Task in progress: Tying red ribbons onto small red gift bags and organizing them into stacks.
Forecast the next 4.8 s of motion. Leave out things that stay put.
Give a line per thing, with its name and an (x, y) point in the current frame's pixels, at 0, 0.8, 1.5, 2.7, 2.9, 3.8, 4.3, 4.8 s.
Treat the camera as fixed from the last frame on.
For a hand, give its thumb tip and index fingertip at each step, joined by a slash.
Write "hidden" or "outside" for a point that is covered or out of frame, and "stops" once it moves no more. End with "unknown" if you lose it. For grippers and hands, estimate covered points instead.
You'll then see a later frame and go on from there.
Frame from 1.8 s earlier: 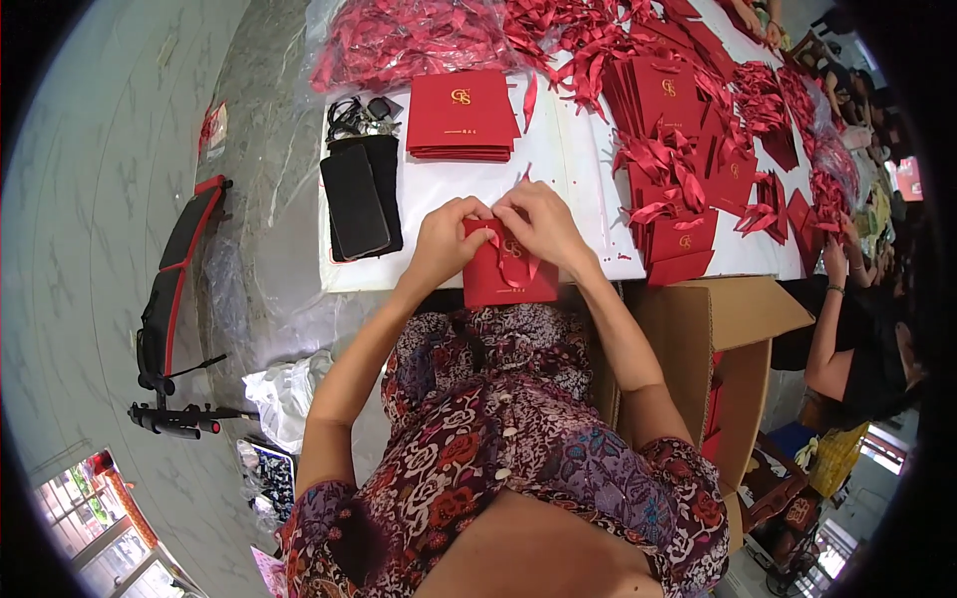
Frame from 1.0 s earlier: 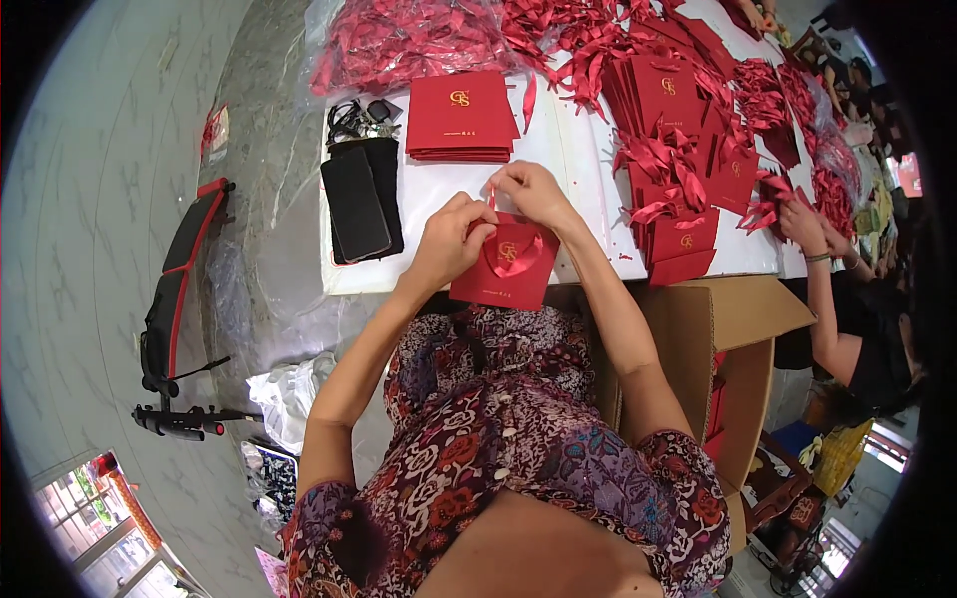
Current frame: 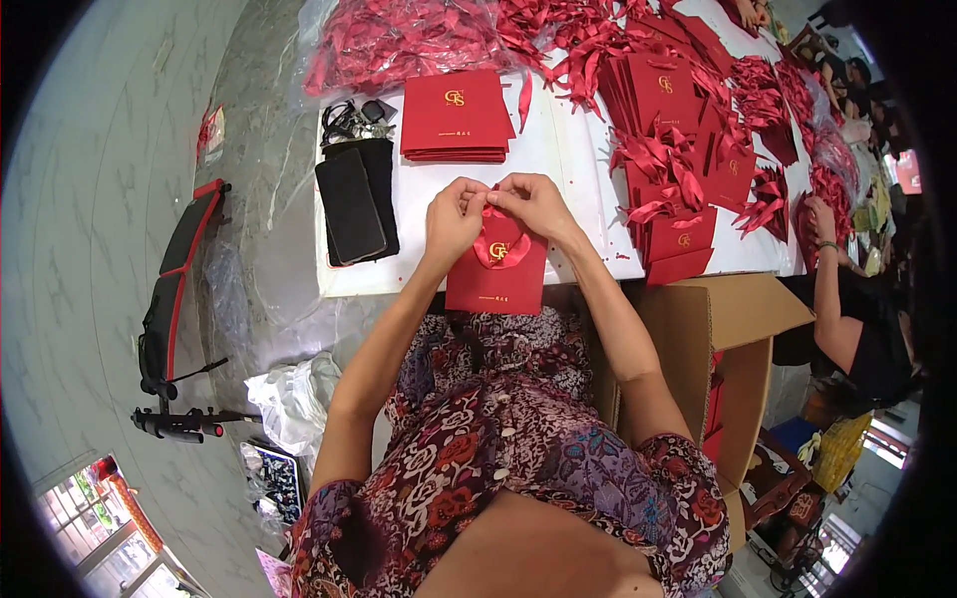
red gift bag with gold logo: (496, 266) (485, 238) (485, 240) (488, 244) (488, 250) (489, 265) (472, 249) (472, 259)
red satin ribbon: (501, 254) (541, 176) (493, 172) (493, 172) (493, 172) (489, 183) (504, 185) (495, 183)
red satin ribbon: (525, 99) (525, 99) (533, 111) (538, 171) (553, 232) (528, 217) (548, 260) (530, 223)
left hand: (482, 196)/(483, 194) (480, 253)/(474, 230) (504, 266)/(507, 224) (504, 211)/(497, 189) (492, 227)/(489, 198) (500, 234)/(502, 217) (507, 233)/(517, 225) (493, 225)/(485, 212)
right hand: (490, 196)/(495, 199) (550, 151)/(548, 161) (537, 132)/(546, 130) (561, 211)/(552, 202) (548, 215)/(537, 207) (514, 225)/(522, 218) (518, 228)/(513, 232) (551, 185)/(546, 181)

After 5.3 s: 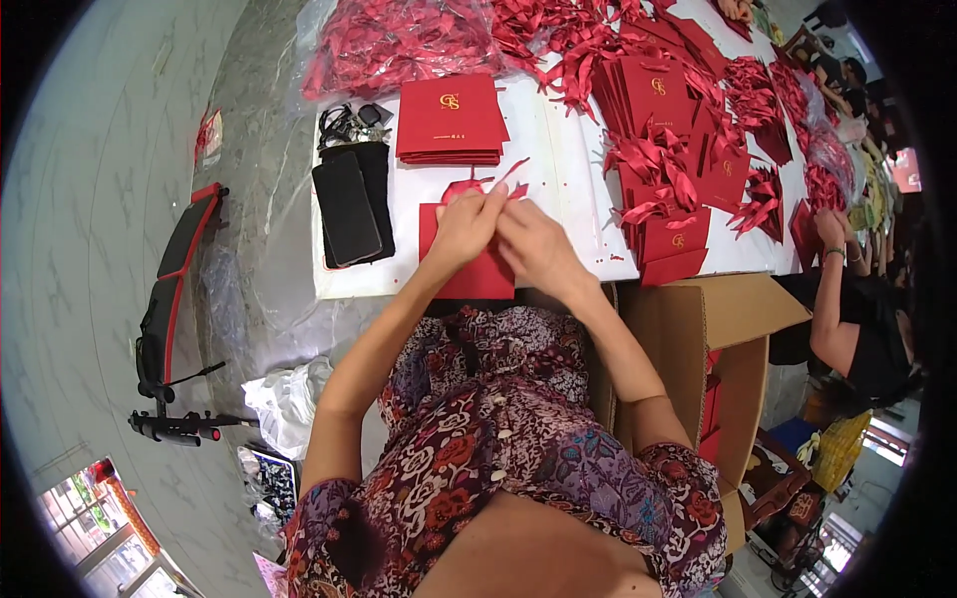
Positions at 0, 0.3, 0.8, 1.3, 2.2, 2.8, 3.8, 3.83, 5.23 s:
red gift bag with gold logo: (467, 256) (468, 265) (472, 262) (498, 269) (502, 271) (498, 270) (489, 271) (489, 271) (527, 262)
red satin ribbon: (471, 187) (475, 186) (481, 184) (493, 189) (487, 193) hidden hidden hidden hidden
red satin ribbon: (505, 182) (511, 212) (500, 213) (507, 266) (503, 257) (504, 272) (498, 251) (499, 250) (555, 185)
left hand: (499, 190)/(498, 208) (491, 184)/(497, 202) (487, 212)/(489, 215) (476, 243)/(476, 212) (481, 231)/(481, 225) (494, 237)/(492, 230) (492, 190)/(482, 186) (491, 190)/(482, 186) (514, 253)/(511, 210)
right hand: (505, 240)/(500, 223) (489, 260)/(480, 252) (513, 191)/(502, 192) (483, 243)/(496, 244) (490, 233)/(505, 236) (492, 226)/(493, 234) (510, 188)/(518, 188) (513, 185)/(519, 187) (569, 144)/(566, 146)

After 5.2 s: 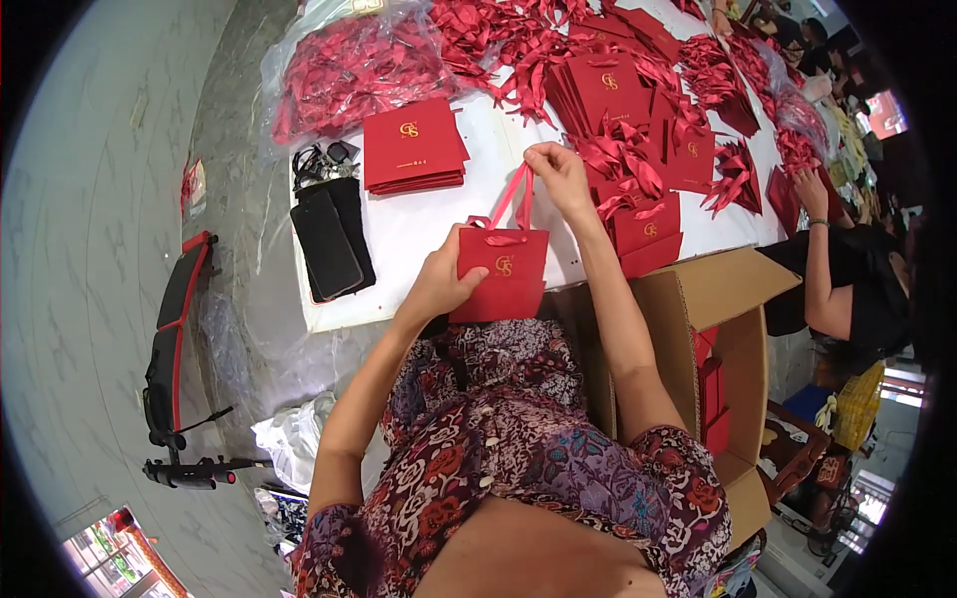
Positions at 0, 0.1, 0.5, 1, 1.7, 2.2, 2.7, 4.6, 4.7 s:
red gift bag with gold logo: (499, 275) (498, 274) (497, 229) (616, 231) (630, 230) (623, 226) (516, 243) hidden hidden
red satin ribbon: (517, 196) (517, 194) (478, 177) (613, 199) (623, 204) (617, 199) (501, 202) hidden hidden
stack of red gift bags with ribbon handles: (640, 224) (640, 224) (640, 224) (640, 224) (627, 222) (623, 220) (527, 228) (512, 211) (513, 211)
left hand: (485, 268)/(476, 227) (484, 270)/(475, 227) (474, 227)/(462, 199) (597, 233)/(590, 204) (614, 217)/(601, 195) (606, 212)/(603, 195) (496, 222)/(503, 206) (518, 237)/(460, 142) (519, 240)/(464, 143)
right hand: (525, 153)/(523, 155) (525, 151)/(523, 154) (562, 176)/(567, 158) (606, 263)/(650, 248) (599, 251)/(635, 233) (596, 247)/(634, 227) (563, 228)/(606, 212) (532, 231)/(553, 194) (533, 233)/(553, 194)

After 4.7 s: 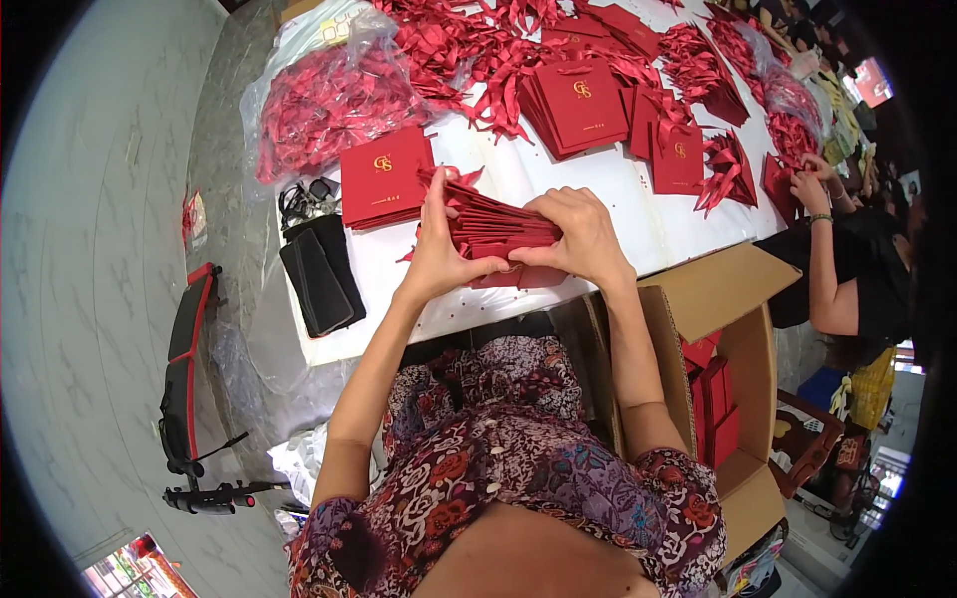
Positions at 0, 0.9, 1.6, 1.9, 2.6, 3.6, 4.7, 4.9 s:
stack of red gift bags with ribbon handles: (498, 235) (522, 236) (520, 236) (522, 237) (513, 236) stops
left hand: (507, 262)/(446, 169) (514, 270)/(478, 199) (501, 242)/(479, 205) (499, 245)/(478, 206) (477, 247)/(476, 205) (470, 244)/(478, 201) (486, 268)/(476, 202) (484, 272)/(476, 205)
right hand: (521, 253)/(538, 212) (588, 237)/(601, 206) (557, 277)/(561, 257) (565, 263)/(573, 242) (567, 282)/(572, 258) (549, 255)/(575, 229) (536, 256)/(559, 227) (533, 253)/(568, 208)

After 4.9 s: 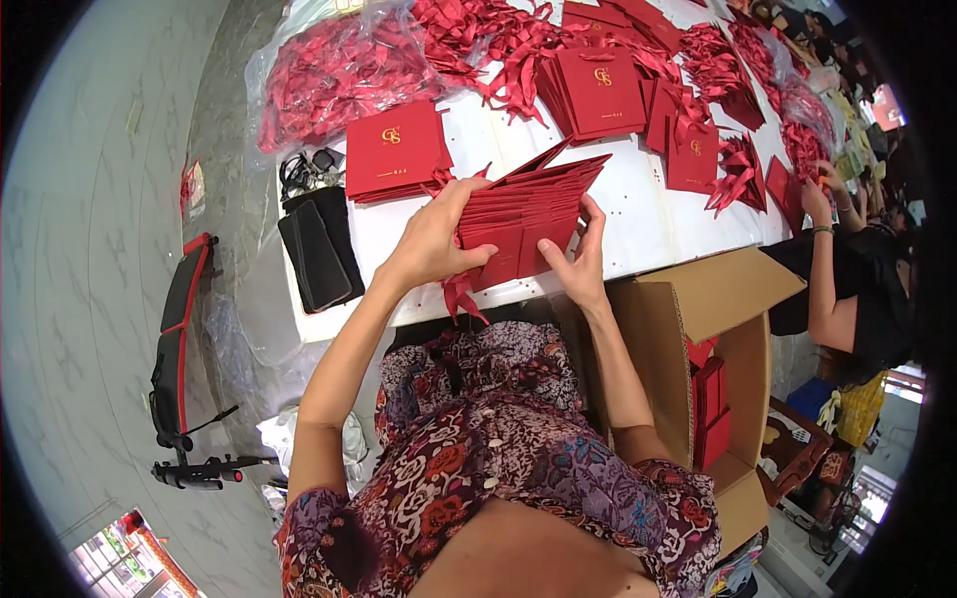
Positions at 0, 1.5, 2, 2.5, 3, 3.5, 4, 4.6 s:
stack of red gift bags with ribbon handles: (522, 218) (532, 229) (532, 227) (537, 264) (538, 223) stops
left hand: (491, 254)/(487, 185) (517, 196)/(519, 186) (515, 188)/(516, 186) (514, 173)/(514, 169) (510, 176)/(512, 175) (512, 158)/(510, 170) (507, 190)/(514, 169) (502, 240)/(502, 175)
right hand: (542, 238)/(580, 196) (561, 247)/(580, 208) (562, 237)/(591, 199) (576, 283)/(580, 245) (569, 235)/(591, 200) (565, 240)/(581, 201) (558, 227)/(577, 197) (550, 230)/(598, 172)

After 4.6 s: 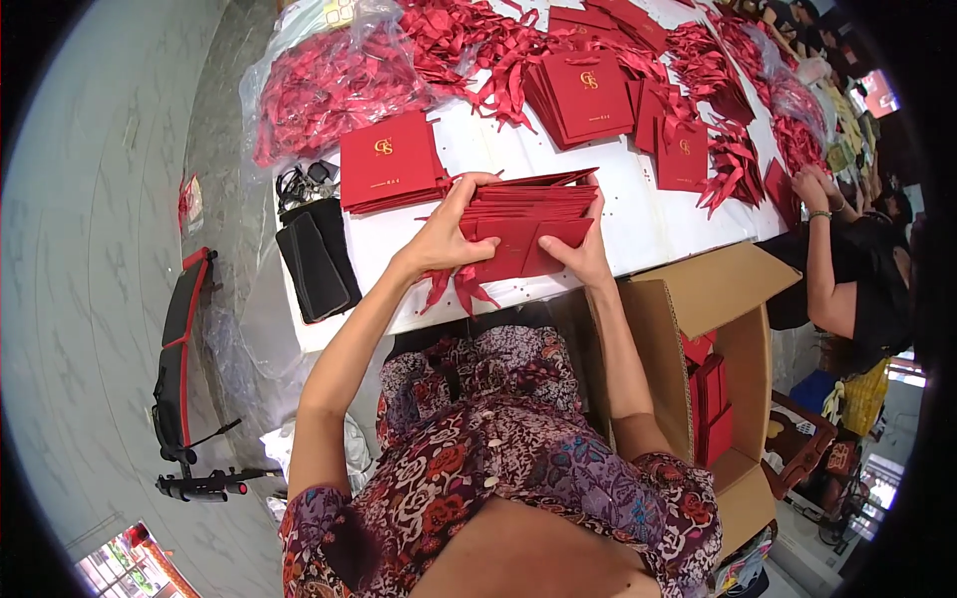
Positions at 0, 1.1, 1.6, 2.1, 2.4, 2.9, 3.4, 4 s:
left hand: (496, 246)/(493, 182) (494, 270)/(471, 189) (494, 262)/(458, 199) (496, 263)/(458, 198) (496, 263)/(459, 197) (494, 262)/(459, 199) (498, 259)/(476, 200) (486, 219)/(480, 192)
right hand: (542, 234)/(588, 174) (518, 270)/(552, 213) (564, 263)/(581, 241) (556, 259)/(572, 238) (555, 260)/(572, 234) (551, 261)/(579, 218) (529, 264)/(548, 219) (527, 255)/(549, 218)

